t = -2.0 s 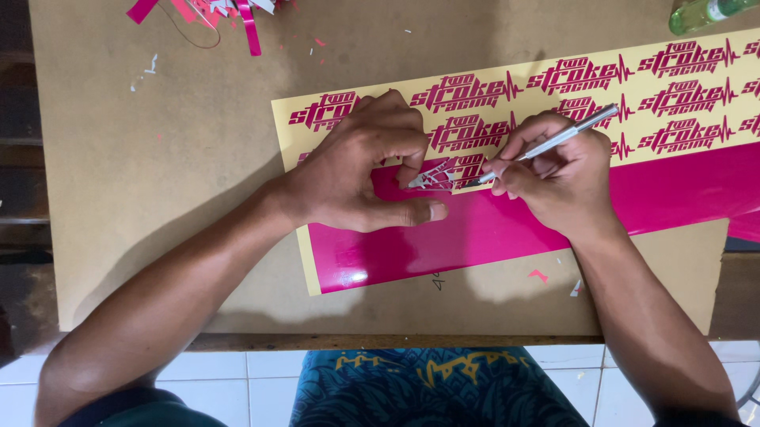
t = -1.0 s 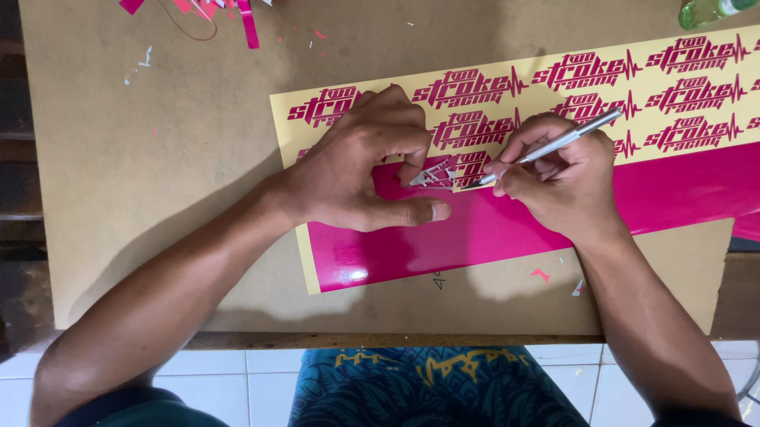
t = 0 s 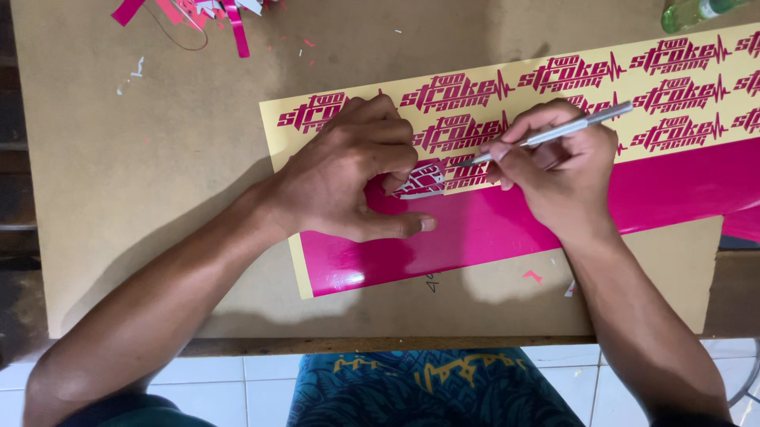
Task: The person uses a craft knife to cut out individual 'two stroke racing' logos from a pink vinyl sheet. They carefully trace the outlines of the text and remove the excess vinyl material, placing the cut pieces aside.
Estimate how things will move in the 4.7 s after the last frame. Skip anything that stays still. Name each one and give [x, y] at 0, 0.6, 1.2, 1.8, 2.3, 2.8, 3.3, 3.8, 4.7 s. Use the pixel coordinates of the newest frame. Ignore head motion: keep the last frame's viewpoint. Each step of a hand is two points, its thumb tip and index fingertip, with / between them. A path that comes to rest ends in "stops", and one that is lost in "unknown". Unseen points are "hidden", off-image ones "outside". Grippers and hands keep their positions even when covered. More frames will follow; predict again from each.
silver craft knife: [547, 135] [529, 134] [536, 140] [531, 139] [529, 139] [547, 144] [542, 147] [534, 108] [524, 135]
peeled strip of excess pink vinyl: [420, 180] [420, 181] [417, 180] [413, 180] [412, 179] [407, 178] [403, 178] [409, 179] [390, 179]
left hand: [433, 227]/[382, 193] [436, 225]/[383, 191] [437, 220]/[374, 191] [436, 221]/[370, 188] [435, 219]/[369, 189] [432, 207]/[369, 183] [426, 202]/[366, 180] [426, 219]/[370, 190] [383, 233]/[336, 197]
right hand: [492, 141]/[507, 139] [478, 141]/[491, 138] [483, 144]/[499, 141] [480, 145]/[496, 146] [478, 149]/[491, 148] [490, 148]/[509, 147] [487, 146]/[505, 149] [496, 125]/[501, 121] [480, 149]/[490, 145]

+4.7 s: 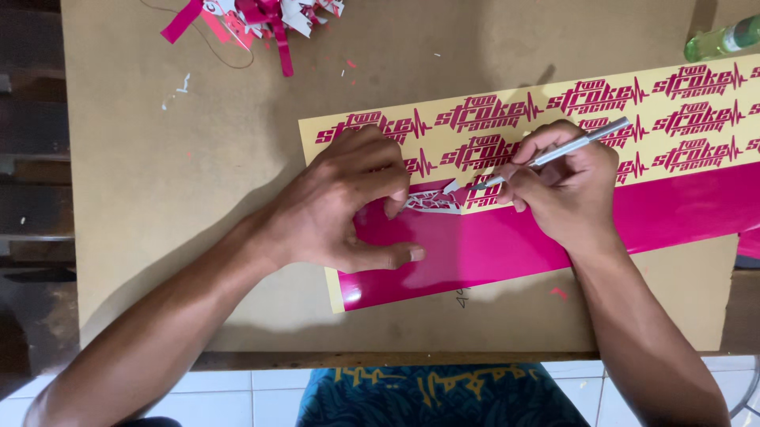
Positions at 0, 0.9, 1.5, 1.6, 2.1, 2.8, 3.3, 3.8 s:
silver craft knife: [552, 154] [549, 154] [551, 156] [549, 155] [552, 155] [545, 164] [543, 168] [535, 167]
left hand: [424, 250]/[381, 215] [425, 243]/[383, 212] [417, 233]/[383, 210] [411, 217]/[380, 209] [408, 197]/[374, 203] [397, 174]/[363, 184] [393, 170]/[361, 179] [391, 170]/[360, 176]
right hand: [507, 167]/[519, 164] [503, 163]/[514, 163] [500, 166]/[514, 163] [494, 165]/[511, 164] [504, 166]/[514, 161] [490, 175]/[509, 172] [485, 178]/[504, 176] [485, 177]/[498, 175]

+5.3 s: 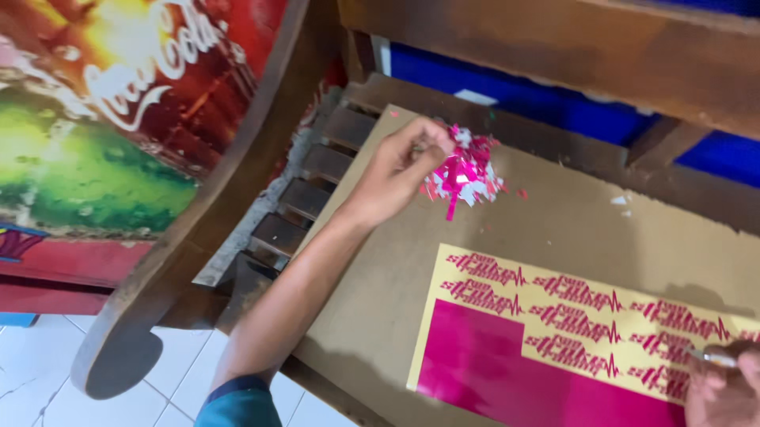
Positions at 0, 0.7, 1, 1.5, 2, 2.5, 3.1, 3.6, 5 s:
silver craft knife: [720, 358] [741, 367] [750, 363] [758, 373] [737, 369] [737, 370] [699, 357] [630, 339] [654, 332]
pink vinyl logo sheet with yellow backing: [621, 371] [621, 371] [621, 371] [621, 371] [621, 371] [621, 371] [657, 374] [664, 367] [717, 361]
peeled strip of excess pink vinyl: hidden hidden hidden hidden hidden hidden hidden [542, 350] [566, 334]
left hand: [446, 147]/[450, 149] [467, 129]/[455, 139] [477, 136]/[453, 131] [470, 108]/[467, 107] [491, 165]/[465, 133] [474, 117]/[475, 100] [528, 344]/[539, 311] [541, 357]/[542, 341] [554, 355]/[570, 353]
right hand: outside [705, 355]/[716, 358] [705, 347]/[721, 354] [710, 358]/[726, 363] [702, 356]/[713, 362] [698, 357]/[712, 361] [653, 349]/[664, 347] [584, 335]/[599, 339] [607, 327]/[618, 328]

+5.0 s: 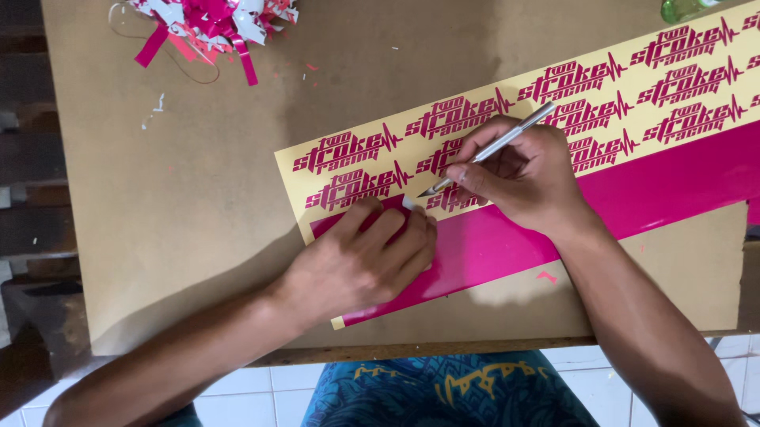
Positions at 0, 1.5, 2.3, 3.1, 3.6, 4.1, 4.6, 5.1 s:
silver craft knife: [488, 151] [574, 146] [542, 187] [539, 191] [542, 189] [552, 186] [549, 200] [540, 211]
pink vinyl logo sheet with yellow backing: [541, 160] [587, 183] stops
peeled strip of excess pink vinyl: [412, 206] [447, 224] [450, 236] stops
left hand: [410, 236]/[424, 222] [440, 270]/[432, 246] [432, 252]/[427, 262] [435, 257]/[429, 261] [431, 252]/[431, 261] [430, 257]/[425, 265] [445, 266]/[427, 265] [437, 252]/[427, 265]
right hand: [449, 169]/[459, 165] [533, 168]/[544, 158] [499, 203]/[511, 198] [500, 206]/[511, 198] [494, 207]/[512, 197] [501, 206]/[518, 193] [499, 213]/[516, 208] [494, 230]/[509, 218]

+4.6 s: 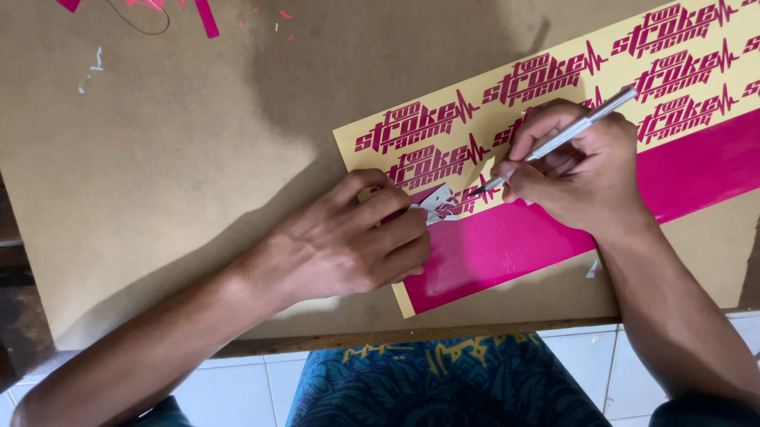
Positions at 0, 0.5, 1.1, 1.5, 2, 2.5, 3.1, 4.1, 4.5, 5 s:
silver craft knife: [556, 141] [545, 155] [542, 154] [538, 151] [550, 137] [531, 135] [536, 138] [545, 152] [543, 151] [534, 152]
peeled strip of excess pink vinyl: [436, 204] [435, 202] [435, 205] [433, 205] [426, 205] [413, 208] [415, 210] [412, 204] stops
left hand: [432, 238]/[411, 239] [422, 222]/[411, 237] [434, 241]/[408, 238] [434, 244]/[403, 239] [427, 243]/[399, 239] [414, 237]/[394, 240] [418, 236]/[395, 241] [411, 228]/[394, 235] [408, 225]/[390, 235] [416, 230]/[393, 233]
right hand: [495, 163]/[515, 155] [490, 183]/[507, 169] [486, 169]/[502, 164] [486, 167]/[499, 165] [501, 147]/[508, 146] [476, 145]/[492, 146] [481, 150]/[502, 150] [485, 163]/[503, 165] [482, 164]/[502, 166] [477, 173]/[498, 167]

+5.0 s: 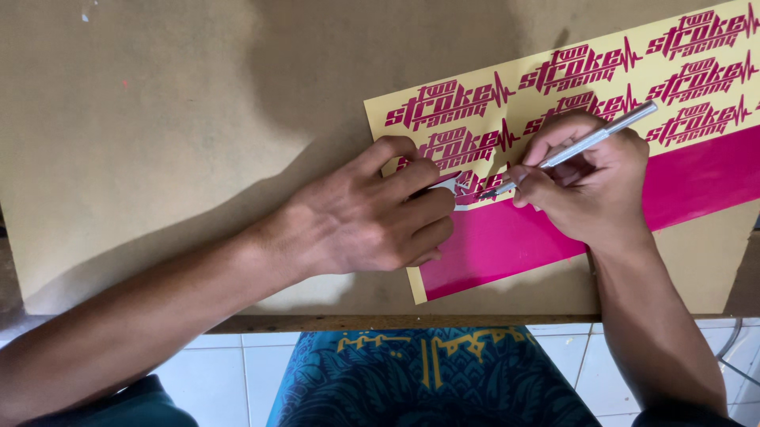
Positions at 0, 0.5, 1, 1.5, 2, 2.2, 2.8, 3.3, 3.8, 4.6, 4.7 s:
silver craft knife: [568, 152] [571, 152] [569, 156] [558, 165] [585, 159] [589, 148] [626, 142] [602, 139] [592, 138] [558, 156] [576, 151]
pink vinyl logo sheet with yellow backing: [644, 116] [644, 116] [644, 116] [644, 116] [644, 116] [644, 116] [670, 110] [680, 104] [669, 106] stops
left hand: [452, 215]/[425, 217] [451, 212]/[427, 218] [451, 212]/[426, 215] [449, 210]/[427, 218] [452, 234]/[421, 219] [441, 251]/[417, 214] [437, 239]/[421, 218] [447, 239]/[420, 216] [447, 238]/[420, 213] [450, 227]/[420, 218] [452, 237]/[419, 217]
right hand: [504, 168]/[530, 163] [504, 161]/[529, 163] [502, 172]/[528, 166] [499, 184]/[518, 176] [517, 176]/[540, 167] [524, 159]/[549, 157] [559, 140]/[582, 141] [547, 144]/[561, 142] [529, 142]/[550, 144] [501, 169]/[521, 159] [516, 162]/[533, 152]

